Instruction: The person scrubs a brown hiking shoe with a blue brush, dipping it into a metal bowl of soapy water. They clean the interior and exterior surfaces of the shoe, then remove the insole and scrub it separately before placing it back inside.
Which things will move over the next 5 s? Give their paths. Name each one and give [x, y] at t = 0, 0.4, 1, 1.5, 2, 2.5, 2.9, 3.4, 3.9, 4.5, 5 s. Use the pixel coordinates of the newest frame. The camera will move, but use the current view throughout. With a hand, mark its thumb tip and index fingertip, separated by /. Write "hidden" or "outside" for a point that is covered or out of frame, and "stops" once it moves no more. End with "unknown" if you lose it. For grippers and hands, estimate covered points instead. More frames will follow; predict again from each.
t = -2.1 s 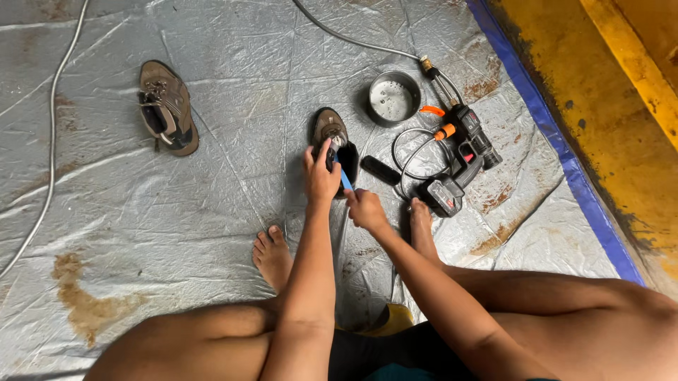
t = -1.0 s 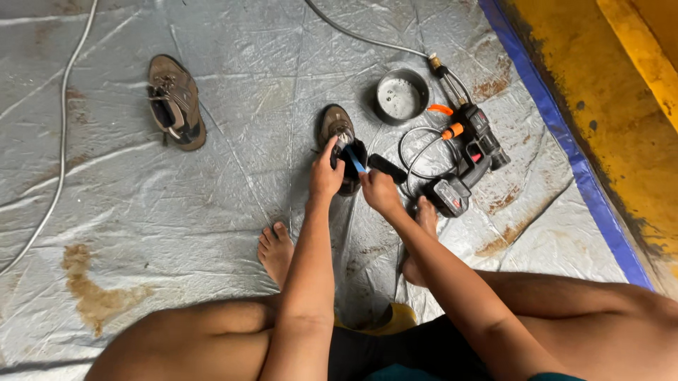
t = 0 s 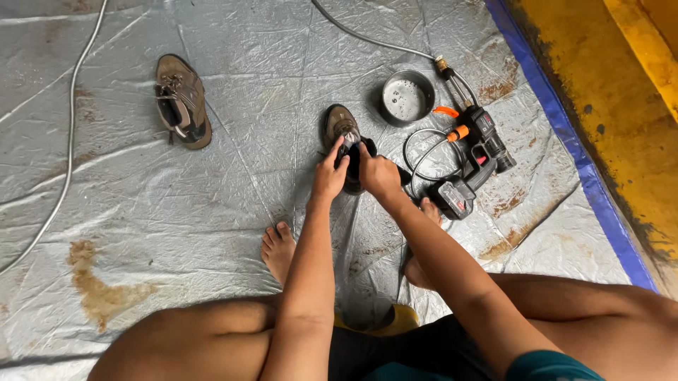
blue scrub brush: [359, 151] [360, 152] [357, 147] [356, 148] [352, 153] [356, 157] [406, 103] [402, 109] [374, 139] [357, 161] [358, 159]
right hand: [365, 162]/[360, 145] [363, 170]/[360, 150] [357, 153]/[357, 143] [357, 158]/[357, 147] [356, 162]/[353, 153] [362, 168]/[364, 166] [416, 122]/[415, 118] [413, 124]/[411, 121] [408, 141]/[402, 137] [362, 167]/[359, 160] [365, 173]/[366, 167]

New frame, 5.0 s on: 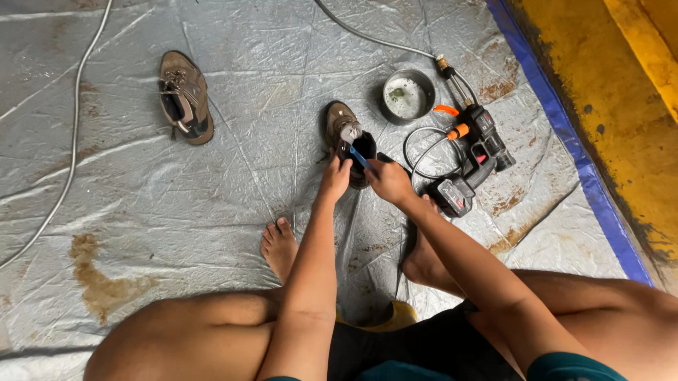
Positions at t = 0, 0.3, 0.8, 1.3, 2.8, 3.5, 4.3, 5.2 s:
blue scrub brush: [359, 158] [355, 149] [355, 154] [355, 161] [364, 162] [358, 149] [414, 107] [359, 145]
left hand: [352, 158]/[343, 145] [348, 156]/[342, 148] [347, 158]/[333, 149] [348, 157]/[331, 147] [352, 142]/[354, 139] [348, 147]/[347, 139] [351, 138]/[354, 136] [342, 140]/[331, 120]
right hand: [366, 171]/[366, 166] [357, 158]/[358, 152] [360, 168]/[360, 162] [360, 180]/[362, 177] [370, 170]/[366, 171] [356, 148]/[355, 148] [421, 118]/[423, 118] [373, 170]/[371, 157]

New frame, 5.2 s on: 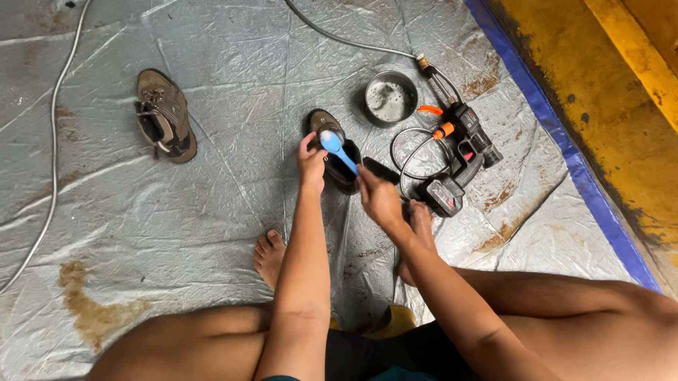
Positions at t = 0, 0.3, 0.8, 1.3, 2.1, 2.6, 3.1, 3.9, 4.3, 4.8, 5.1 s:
blue scrub brush: [343, 157] [351, 156] [359, 163] [343, 147] [347, 155] [347, 149] [350, 147] [345, 158] [338, 167] stops
left hand: [327, 151]/[314, 132] [329, 148]/[322, 138] [342, 146]/[331, 140] [332, 147]/[327, 141] [333, 151]/[328, 143] [332, 152]/[320, 142] [332, 150]/[312, 142] [329, 149]/[316, 142] [320, 151]/[317, 144] stops
right hand: [359, 180]/[356, 167] [364, 179]/[363, 166] [371, 188]/[369, 176] [356, 167]/[354, 157] [364, 174]/[361, 168] [362, 167]/[359, 162] [370, 165]/[365, 159] [368, 178]/[363, 168] [356, 190]/[353, 179] [360, 184]/[356, 172] [355, 189]/[351, 178]

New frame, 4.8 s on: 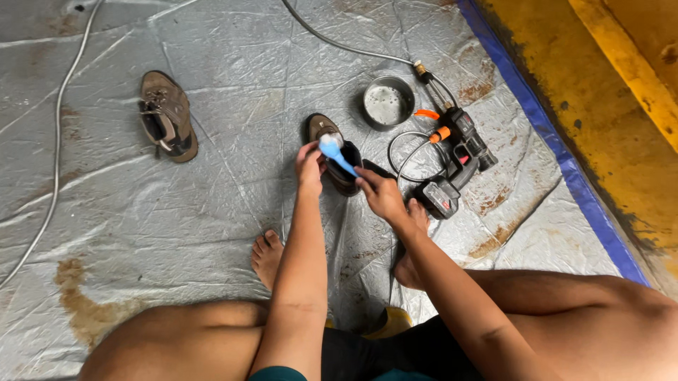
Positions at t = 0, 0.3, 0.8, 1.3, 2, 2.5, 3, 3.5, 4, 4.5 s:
brown hiking shoe: [335, 155] [338, 156] [336, 153] [338, 154] [339, 153] [337, 153] [338, 153] [317, 142] stops
blue scrub brush: [341, 160] [340, 165] [344, 160] [349, 154] [354, 143] [350, 156] [380, 119] [387, 120] [355, 160] [342, 175]
left hand: [324, 148]/[320, 142] [323, 148]/[319, 141] [324, 143]/[323, 138] [330, 146]/[326, 140] [330, 146]/[326, 141] [327, 146]/[324, 140] [346, 158]/[323, 156] [323, 148]/[314, 153] [328, 151]/[321, 150] [334, 148]/[319, 153]
right hand: [361, 180]/[357, 168] [356, 185]/[352, 174] [357, 181]/[355, 171] [358, 176]/[357, 165] [368, 160]/[366, 152] [368, 181]/[363, 169] [383, 140]/[383, 130] [396, 133]/[394, 130] [373, 167]/[372, 165] [345, 196]/[350, 201]

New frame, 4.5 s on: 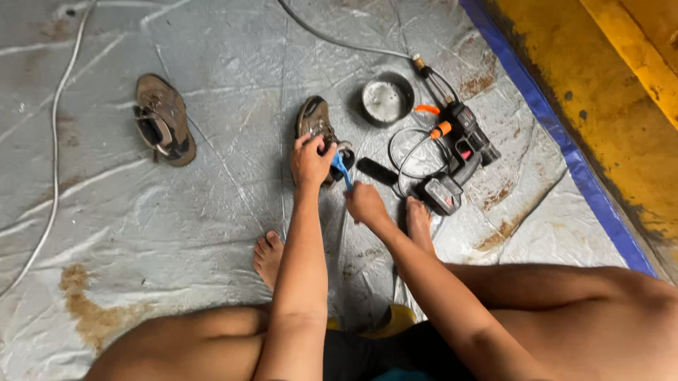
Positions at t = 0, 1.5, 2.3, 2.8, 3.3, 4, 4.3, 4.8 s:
blue scrub brush: [343, 173] [367, 165] [342, 156] [342, 161] [332, 151] [330, 154] [346, 159] [332, 155]
left hand: [334, 145]/[320, 151] [352, 148]/[345, 147] [331, 145]/[330, 141] [328, 136]/[325, 134] [312, 142]/[311, 139] stops
right hand: [347, 194]/[353, 198] [379, 170]/[386, 167] [358, 165]/[355, 167] [358, 173]/[353, 173] [341, 159]/[342, 159] [340, 157]/[341, 155] [370, 160]/[367, 159] [342, 156]/[341, 155]

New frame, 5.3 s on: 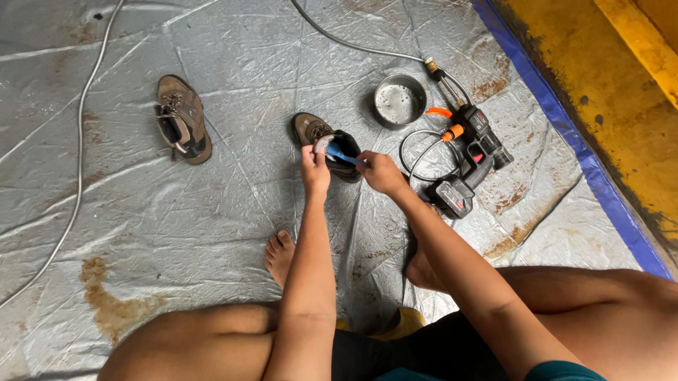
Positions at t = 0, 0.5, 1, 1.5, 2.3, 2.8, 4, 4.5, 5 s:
brown hiking shoe: [327, 146] [329, 147] [327, 146] [327, 145] [330, 148] [332, 147] [332, 147] [339, 154] [322, 143]
blue scrub brush: [345, 158] [344, 155] [340, 154] [341, 154] [344, 154] [347, 154] [351, 160] [359, 175] [364, 162]
left hand: [321, 146]/[318, 144] [321, 146]/[319, 145] [324, 147]/[320, 144] [325, 147]/[321, 144] [326, 146]/[323, 143] [328, 148]/[324, 143] [363, 181]/[318, 152] [318, 143]/[314, 157] [333, 142]/[293, 145]
right hand: [358, 167]/[356, 161] [356, 153]/[352, 151] [337, 153]/[341, 153] [344, 163]/[343, 153] [357, 152]/[360, 154] [354, 157]/[353, 156] [366, 159]/[368, 160] [370, 173]/[372, 176] [378, 169]/[372, 161]

